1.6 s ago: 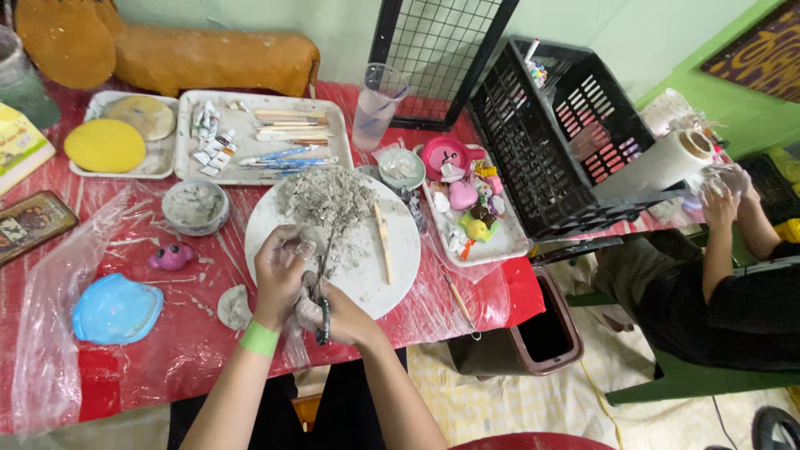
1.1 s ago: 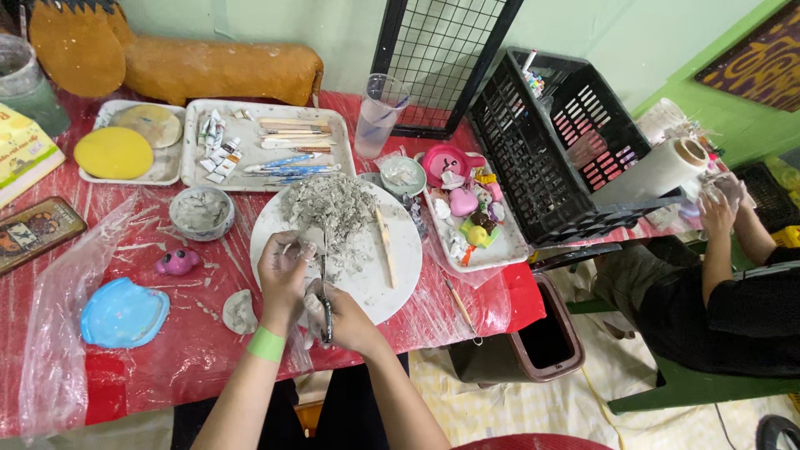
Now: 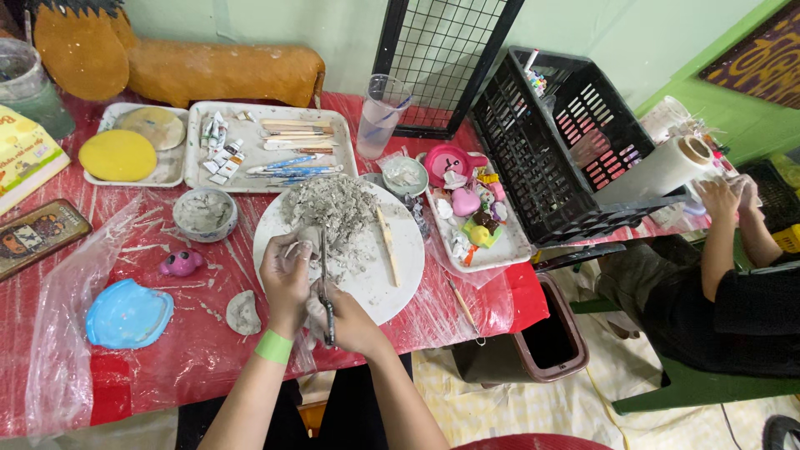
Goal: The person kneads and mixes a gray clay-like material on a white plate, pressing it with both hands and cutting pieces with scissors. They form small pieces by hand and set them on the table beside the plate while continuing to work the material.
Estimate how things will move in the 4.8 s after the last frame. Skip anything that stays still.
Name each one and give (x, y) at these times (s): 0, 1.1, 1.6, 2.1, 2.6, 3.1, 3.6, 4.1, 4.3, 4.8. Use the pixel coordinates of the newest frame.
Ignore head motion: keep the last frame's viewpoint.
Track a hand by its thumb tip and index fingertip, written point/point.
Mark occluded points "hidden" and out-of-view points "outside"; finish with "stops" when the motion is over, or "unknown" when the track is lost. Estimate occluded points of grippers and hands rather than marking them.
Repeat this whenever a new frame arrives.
black-handled scissors: (325, 290) (363, 280) (422, 258) (423, 261) (419, 261) (404, 261) (411, 257) stops
small gray clay lump: (308, 241) (298, 246) (257, 255) (213, 265) stops
pile of gray clay bits: (329, 210) (329, 210) (329, 210) (308, 218) (313, 221) (316, 222) (325, 228) (314, 224) stops
left hand: (310, 246)/(302, 239) (311, 250)/(293, 238) (246, 277)/(231, 264) (339, 267)/(350, 259) (316, 268)/(319, 262) (303, 278)/(306, 261) (289, 224)/(305, 205) (335, 261)/(347, 235) (330, 254)/(335, 254) (290, 264)/(300, 240)
right hand: (306, 303)/(310, 303) (350, 291)/(340, 277) (404, 258)/(397, 265) (404, 261)/(396, 270) (397, 264)/(390, 271) (380, 271)/(378, 272) (387, 266)/(385, 268) (387, 271)/(385, 274) stops

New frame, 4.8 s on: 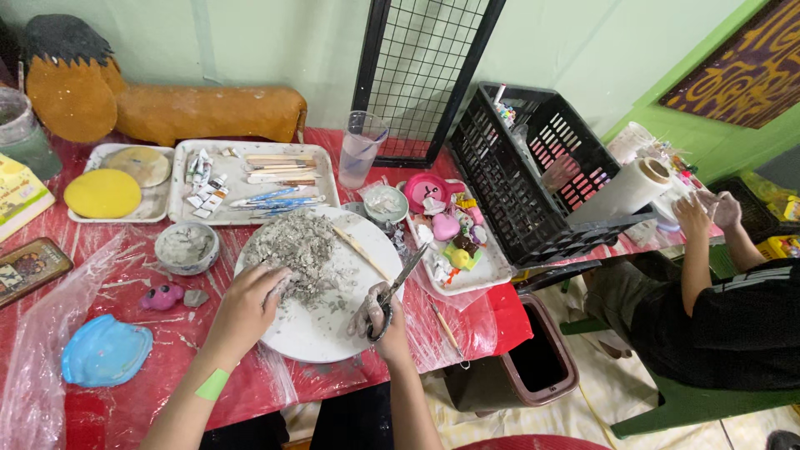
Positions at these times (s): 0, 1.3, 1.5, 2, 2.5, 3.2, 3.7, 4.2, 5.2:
left hand: (274, 294)/(285, 269) (291, 248)/(294, 238) (287, 257)/(291, 242) (284, 300)/(290, 290) (285, 305)/(283, 282) (277, 274)/(273, 260) (311, 299)/(292, 280) (296, 299)/(287, 273) (292, 240)/(297, 229)

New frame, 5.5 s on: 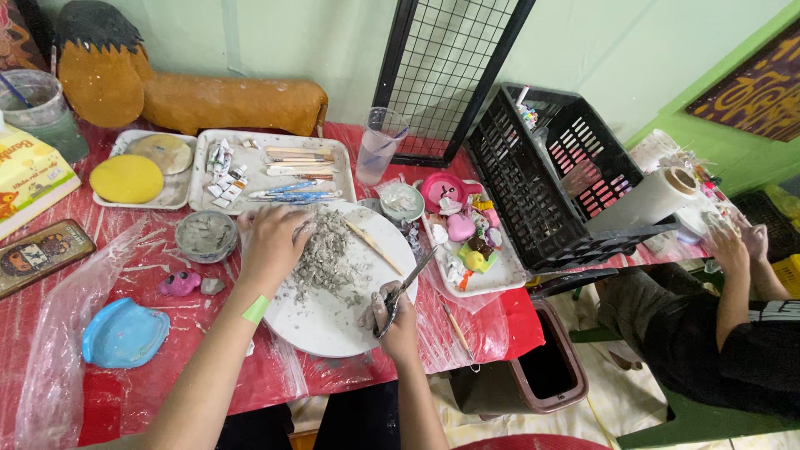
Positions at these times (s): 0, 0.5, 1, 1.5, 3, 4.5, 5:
black-handled scissors: (402, 289) (404, 257) (419, 279) (414, 267) (382, 270) (379, 260) (383, 262)
whitish half-round clay piece: (249, 346) (249, 346) (249, 346) (249, 346) (340, 252) (220, 343) (220, 343)
pile of gray clay bits: (322, 251) (326, 236) (332, 238) (330, 234) (307, 240) stops
left hand: (307, 232)/(308, 218) (325, 308)/(327, 283) (344, 297)/(318, 227) (344, 266)/(309, 212) (347, 253)/(332, 240) (296, 286)/(280, 282) (286, 293)/(271, 273)
right hand: (374, 298)/(378, 298) (403, 286)/(417, 256) (403, 290)/(424, 264) (403, 288)/(429, 257) (351, 277)/(362, 266) (360, 265)/(369, 263) (364, 266)/(373, 262)

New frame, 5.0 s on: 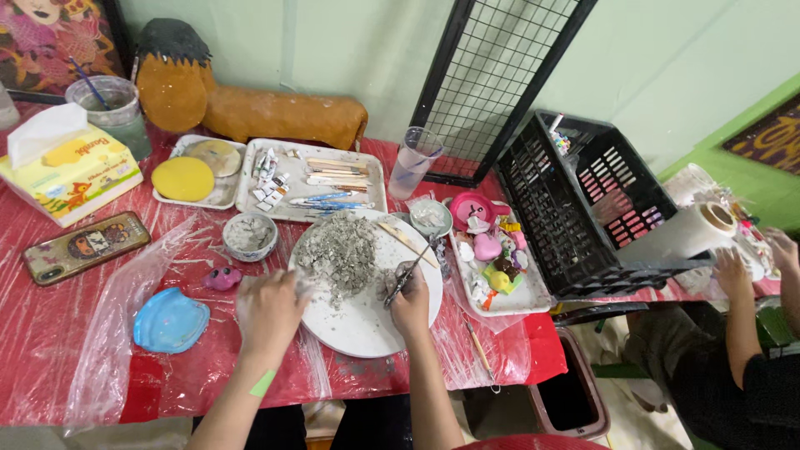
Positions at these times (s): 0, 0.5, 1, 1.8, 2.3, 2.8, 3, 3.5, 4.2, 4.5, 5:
black-handled scissors: (406, 275) (407, 274) (402, 273) (402, 271) (399, 275) (403, 277) (411, 275) (418, 275) (361, 290) (358, 288) (366, 282)
small gray clay lump: (249, 283) (249, 283) (249, 283) (249, 283) (249, 283) (249, 283) (255, 280) (270, 274) (347, 253) (350, 253) (358, 254)
pile of gray clay bits: (338, 252) (345, 249) (344, 250) (343, 249) (343, 249) (348, 238) stops
left hand: (312, 297)/(300, 277) (350, 261)/(339, 249) (325, 255)/(326, 247) (343, 272)/(347, 244) (333, 274)/(334, 258) (318, 278)/(313, 246) (266, 285)/(257, 265) (268, 277)/(265, 259) (359, 255)/(359, 238) (364, 259)/(360, 241) (368, 258)/(367, 236)
right hand: (387, 277)/(396, 274) (390, 278)/(398, 274) (385, 279)/(393, 275) (388, 283)/(392, 276) (385, 284)/(392, 278) (389, 284)/(396, 279) (395, 273)/(401, 273) (400, 273)/(401, 272) (332, 301)/(350, 266) (335, 298)/(348, 268) (349, 295)/(346, 280)

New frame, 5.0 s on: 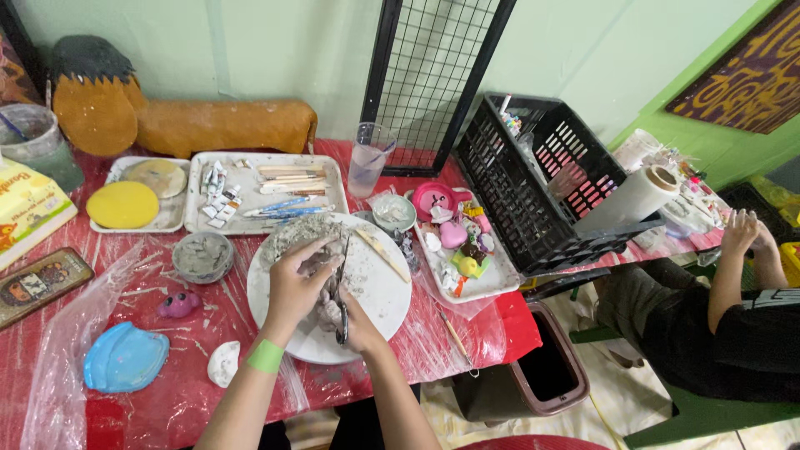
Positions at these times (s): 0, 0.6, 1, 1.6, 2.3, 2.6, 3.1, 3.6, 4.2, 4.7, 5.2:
black-handled scissors: (339, 285) (332, 284) (325, 284) (323, 290) (332, 288) (331, 293) (342, 302) (353, 256) (347, 244) (366, 241) (351, 273)
small gray clay lump: (321, 260) (313, 258) (304, 253) (304, 262) (312, 263) (300, 262) (296, 271) (225, 307) (265, 310) stops
pile of gray clay bits: (306, 240) (306, 240) (306, 240) (306, 240) (306, 240) (306, 240) (306, 240) (300, 269) (301, 269) (306, 269) (298, 269)
left hand: (335, 262)/(332, 240) (326, 258)/(322, 236) (317, 255)/(313, 236) (316, 263)/(310, 249) (323, 267)/(317, 252) (313, 263)/(304, 248) (311, 275)/(304, 258) (239, 306)/(229, 292) (261, 304)/(268, 295) stops
right hand: (323, 301)/(317, 286) (309, 303)/(306, 297) (298, 291)/(298, 292) (308, 296)/(302, 307) (319, 303)/(310, 306) (329, 303)/(314, 310) (322, 318)/(324, 300) (360, 279)/(362, 250) (340, 252)/(343, 229) (359, 244)/(364, 228) (338, 256)/(358, 240)

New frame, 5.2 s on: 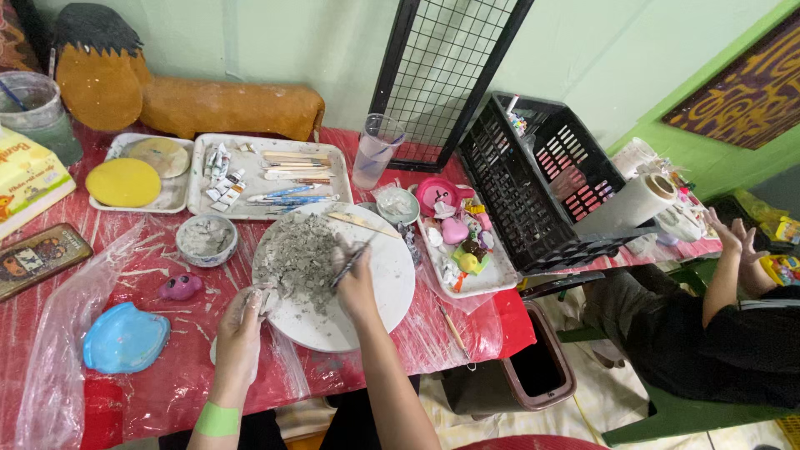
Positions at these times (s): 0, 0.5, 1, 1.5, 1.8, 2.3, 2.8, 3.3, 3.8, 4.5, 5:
black-handled scissors: (350, 264) (367, 298) (394, 269) (406, 266) (357, 286) (330, 292) (324, 296) (329, 299) (331, 301) (327, 303) (324, 299)
small gray clay lump: (264, 299) (271, 300) (263, 304) (266, 288) (296, 267) (309, 261) (306, 259) (307, 271) (309, 270) (306, 270) (300, 267)
left hand: (256, 297)/(267, 287) (261, 297)/(272, 289) (263, 301)/(273, 294) (271, 288)/(273, 278) (308, 270)/(305, 253) (317, 269)/(314, 246) (313, 260)/(308, 244) (319, 271)/(316, 259) (320, 271)/(315, 262) (312, 275)/(310, 260) (312, 264)/(305, 252)
right hand: (338, 246)/(359, 231) (353, 323)/(354, 313) (382, 256)/(382, 243) (392, 259)/(396, 251) (345, 289)/(341, 290) (316, 311)/(309, 299) (321, 312)/(311, 318) (321, 318)/(308, 316) (317, 321)/(310, 309) (317, 319)/(308, 307) (306, 316)/(299, 313)

